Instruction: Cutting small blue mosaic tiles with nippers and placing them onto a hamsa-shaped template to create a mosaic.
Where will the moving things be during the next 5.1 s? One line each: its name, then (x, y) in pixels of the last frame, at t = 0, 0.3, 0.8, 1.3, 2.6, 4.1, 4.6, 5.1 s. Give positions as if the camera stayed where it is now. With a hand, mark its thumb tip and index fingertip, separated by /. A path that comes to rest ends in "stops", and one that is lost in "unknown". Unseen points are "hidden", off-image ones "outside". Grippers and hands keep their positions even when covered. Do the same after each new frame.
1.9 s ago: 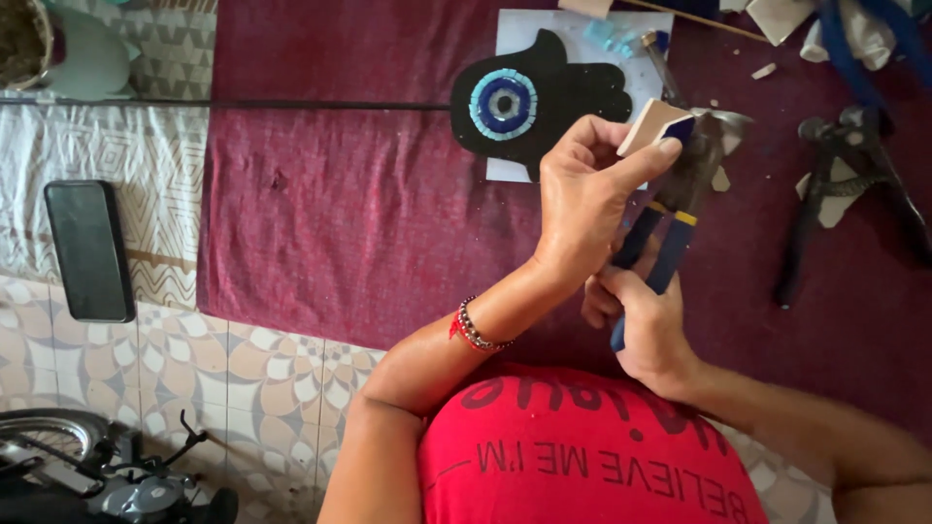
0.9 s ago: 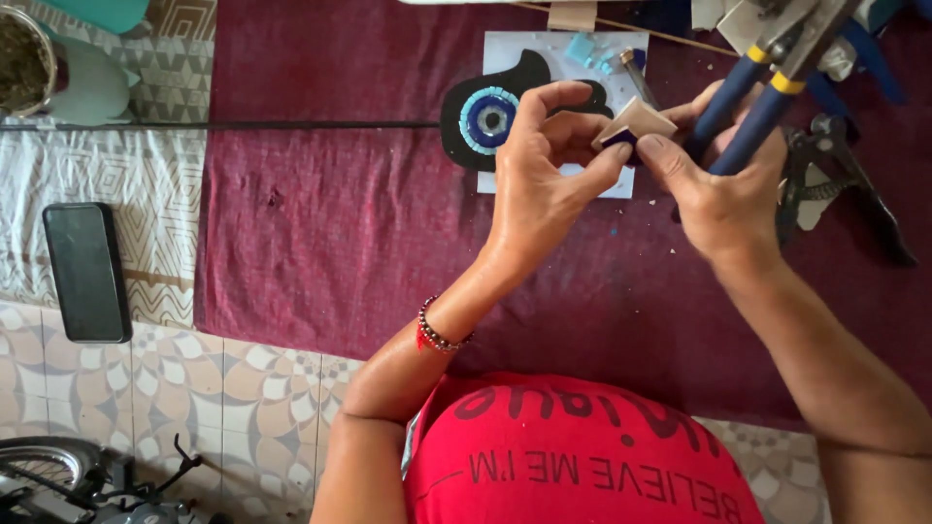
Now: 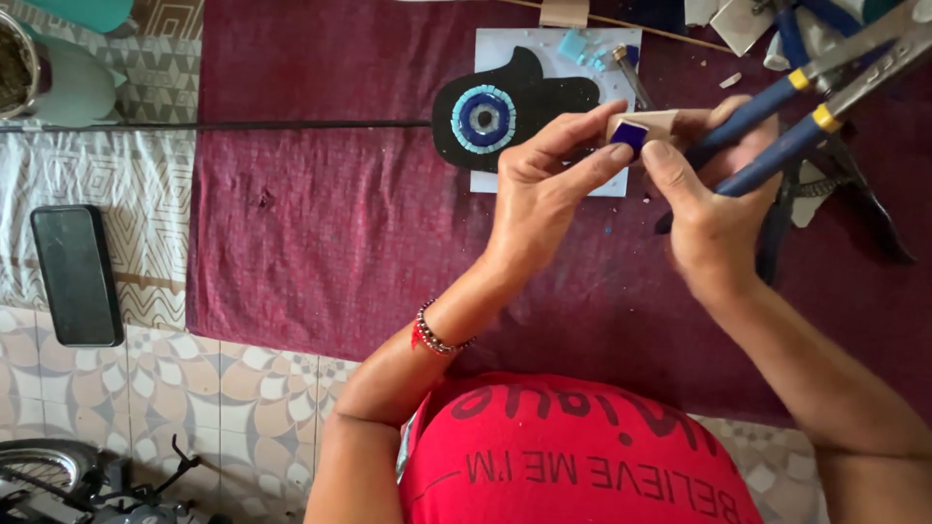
tile nippers with blue and yellow handles: (815, 96) (815, 75) (839, 90) (832, 106) (708, 151) (714, 158) (716, 157) (763, 115)
small dark blue tile piece: (629, 137) (638, 145) (654, 140) (650, 143) (591, 146) (593, 166) (597, 168) (603, 136)
dark blue tile with beige back: (650, 124) (657, 135) (662, 124) (659, 127) (590, 134) (601, 158) (605, 161) (598, 123)
left hand: (629, 156)/(625, 106) (636, 167)/(630, 110) (646, 168)/(642, 125) (646, 163)/(643, 134) (598, 150)/(609, 131) (610, 168)/(625, 157) (613, 167)/(627, 155) (606, 142)/(618, 124)
right hand: (654, 141)/(706, 124) (657, 140)/(711, 117) (677, 134)/(730, 121) (671, 141)/(720, 133) (744, 187)/(732, 113) (726, 152)/(774, 124) (739, 149)/(794, 126) (772, 119)/(814, 118)

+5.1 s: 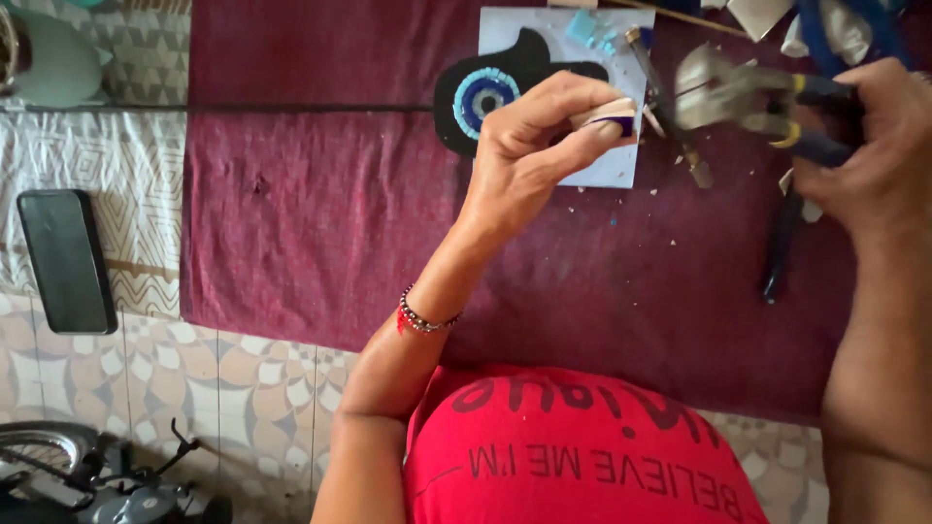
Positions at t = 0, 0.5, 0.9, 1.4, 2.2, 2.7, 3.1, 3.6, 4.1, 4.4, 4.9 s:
tile nippers with blue and yellow handles: (779, 105) (794, 75) (814, 71) (796, 67) (731, 114) (730, 117) (748, 100) (726, 113) (730, 115) (735, 120) (743, 115)
small dark blue tile piece: (616, 127) (646, 135) (659, 144) (607, 121) (596, 109) (601, 116) (592, 110) (601, 117) (600, 119) (606, 123) (602, 115)
dark blue tile with beige back: (612, 112) (643, 120) (651, 132) (627, 127) (611, 111) (610, 114) (610, 116) (606, 112) (607, 120) (612, 127) (593, 99)
left hand: (619, 133)/(633, 114) (639, 142)/(652, 125) (655, 160)/(659, 140) (608, 117)/(609, 119) (593, 107)/(603, 99) (595, 118)/(603, 112) (580, 113)/(586, 110) (591, 118)/(603, 119) (596, 123)/(606, 114) (602, 123)/(609, 116) (598, 114)/(604, 117)
right hand: (788, 109)/(832, 108) (646, 147)/(709, 136) (669, 149)/(717, 132) (733, 134)/(743, 117) (781, 174)/(771, 94) (779, 176)/(769, 94) (781, 169)/(781, 89) (776, 174)/(765, 90) (778, 166)/(770, 115) (777, 163)/(778, 117) (791, 155)/(791, 107)

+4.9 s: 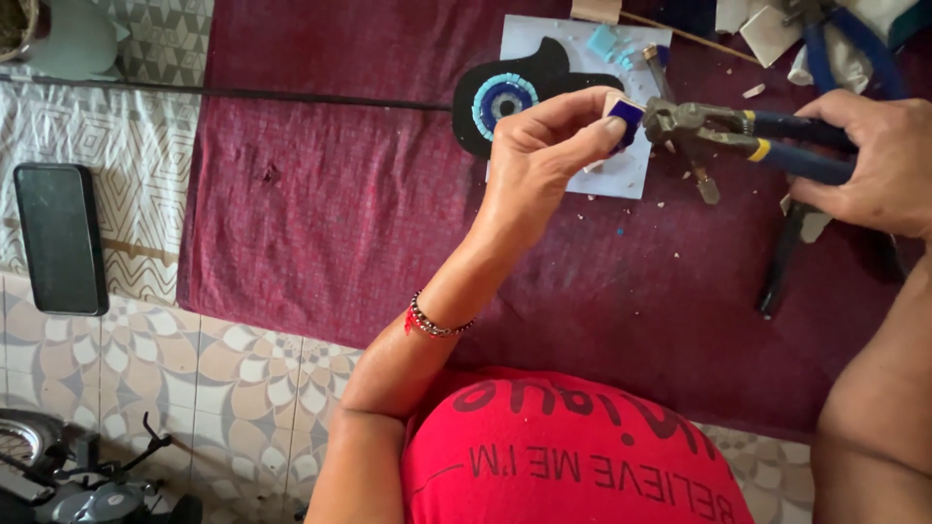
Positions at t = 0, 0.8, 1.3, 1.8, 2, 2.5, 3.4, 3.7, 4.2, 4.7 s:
tile nippers with blue and yellow handles: (748, 134) (781, 98) (777, 87) (733, 134) (726, 131) (721, 132) (734, 135) (743, 119) (772, 81) (781, 92)
small dark blue tile piece: (626, 119) (667, 144) (669, 155) (604, 91) (601, 93) (615, 103) (622, 105) (620, 104) (631, 119) (665, 155)
dark blue tile with beige back: (619, 103) (661, 131) (664, 143) (601, 78) (602, 78) (610, 87) (618, 87) (616, 88) (632, 101) (664, 141)
left hand: (623, 118)/(627, 121) (655, 150)/(663, 133) (660, 161)/(672, 143) (595, 99)/(603, 75) (596, 99)/(608, 78) (607, 109)/(618, 81) (615, 111)/(625, 85) (612, 110)/(621, 84) (626, 124)/(624, 93) (656, 158)/(646, 138)
right hand: (792, 175)/(794, 130) (651, 169)/(707, 130) (656, 167)/(696, 146) (778, 187)/(776, 121) (774, 188)/(769, 118) (768, 189)/(772, 111) (776, 183)/(775, 126) (751, 156)/(792, 132) (689, 155)/(719, 128) (671, 162)/(717, 131)

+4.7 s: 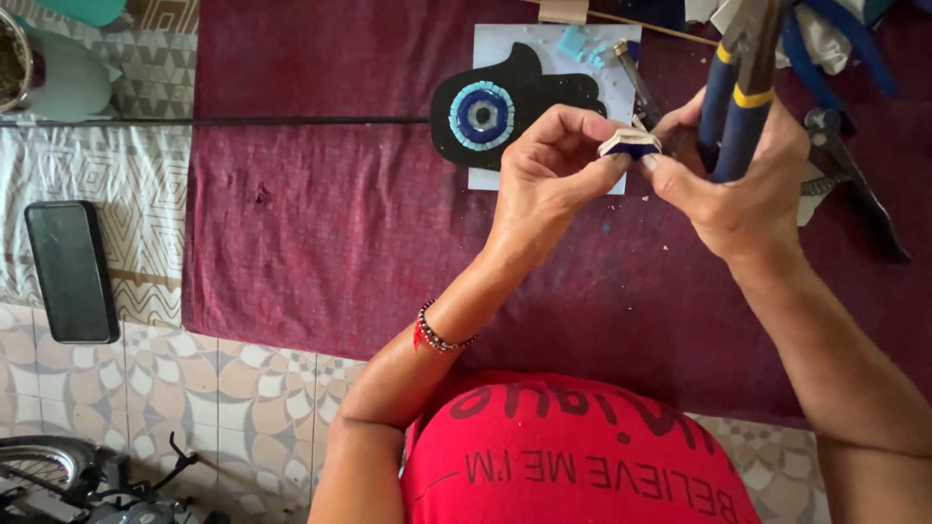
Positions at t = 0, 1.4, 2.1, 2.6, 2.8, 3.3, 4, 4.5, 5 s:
tile nippers with blue and yellow handles: (741, 79) (691, 108) (702, 115) (748, 89) (733, 95) (703, 123) (697, 116) (698, 118) (708, 125)
small dark blue tile piece: (632, 150) (573, 99) (579, 101) (575, 107) (573, 102) (568, 95) (576, 98) stops
dark blue tile with beige back: (631, 137) (569, 85) (575, 88) (570, 96) (571, 90) (581, 88) stops
left hand: (622, 154)/(610, 135) (561, 108)/(560, 77) (568, 112)/(566, 82) (567, 115)/(567, 96) (566, 110)/(564, 97) (566, 110)/(557, 97) (574, 114)/(565, 99) (575, 115)/(565, 102) (579, 116)/(571, 107)
right hand: (641, 156)/(682, 122) (728, 172)/(728, 87) (721, 164)/(745, 115) (736, 132)/(778, 103) (734, 133)/(772, 100) (733, 162)/(747, 108) (742, 165)/(744, 110) (745, 171)/(743, 112) (721, 164)/(756, 120)

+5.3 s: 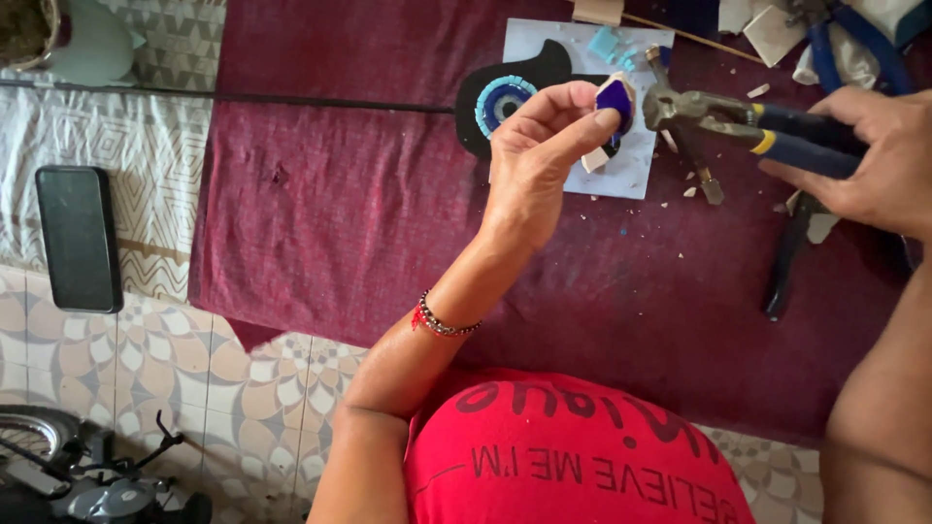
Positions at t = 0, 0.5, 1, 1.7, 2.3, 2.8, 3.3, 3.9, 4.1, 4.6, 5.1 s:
tile nippers with blue and yellow handles: (751, 125) (731, 133) (733, 133) (749, 130) (739, 137) (739, 139) (748, 139) (783, 98) (731, 100) (753, 100) (755, 102)
small dark blue tile piece: (613, 102) (619, 109) (625, 115) (626, 118) (632, 124) (635, 125) (635, 125) (642, 130) (622, 111) (612, 102) (626, 120)
dark blue tile with beige back: (620, 87) (623, 95) (629, 99) (631, 102) (631, 109) (633, 110) (634, 111) (642, 115) (622, 97) (612, 87) (621, 115)
left hand: (608, 116)/(601, 107) (616, 121)/(605, 112) (619, 123)/(612, 110) (622, 128)/(612, 112) (627, 132)/(615, 119) (628, 133)/(617, 119) (630, 134)/(620, 121) (634, 136)/(625, 123) (617, 123)/(610, 109) (608, 114)/(604, 91) (611, 118)/(625, 98)
right hand: (756, 160)/(799, 134) (742, 173)/(776, 114) (745, 168)/(780, 121) (753, 161)/(787, 118) (757, 174)/(779, 121) (754, 173)/(777, 131) (755, 171)/(789, 147) (762, 147)/(792, 124) (728, 165)/(769, 126) (708, 159)/(840, 101) (668, 145)/(681, 92)

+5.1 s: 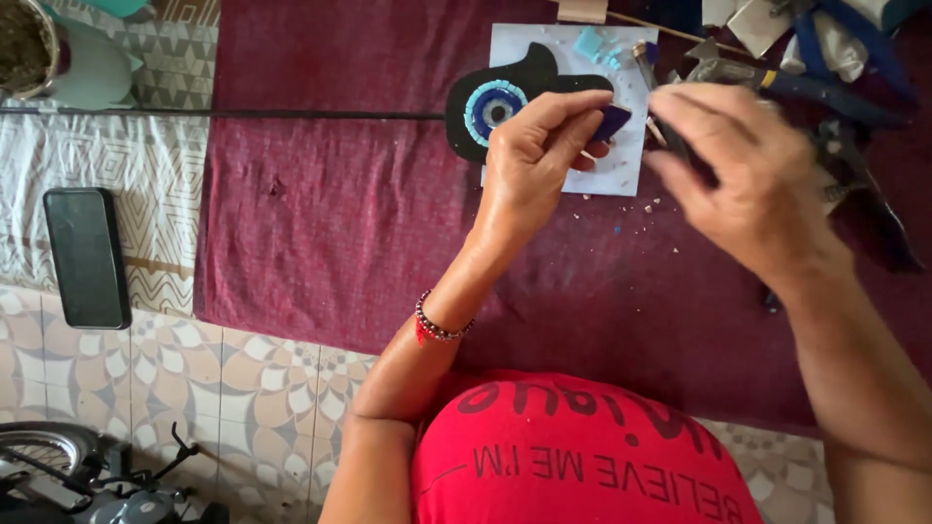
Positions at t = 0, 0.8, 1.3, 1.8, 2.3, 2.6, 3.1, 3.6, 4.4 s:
small dark blue tile piece: (612, 121) (607, 57) (546, 66) (536, 70) stops
dark blue tile with beige back: (606, 116) (512, 89) (465, 83) (512, 111) (522, 130) (521, 133) (514, 132) (549, 121) (522, 148)
left hand: (596, 119)/(610, 100) (532, 99)/(515, 73) (486, 93)/(472, 58) (541, 132)/(503, 79) (530, 154)/(523, 123) (534, 155)/(526, 128) (535, 159)/(489, 101) (499, 162)/(471, 107) (496, 185)/(495, 143)
right hand: (654, 144)/(663, 92) (596, 73)/(620, 50) (550, 75)/(553, 54) (551, 56)/(559, 40) (552, 81)/(536, 37) (541, 83)/(548, 11) (551, 64)/(546, 25) (560, 112)/(556, 100) (564, 154)/(568, 118)

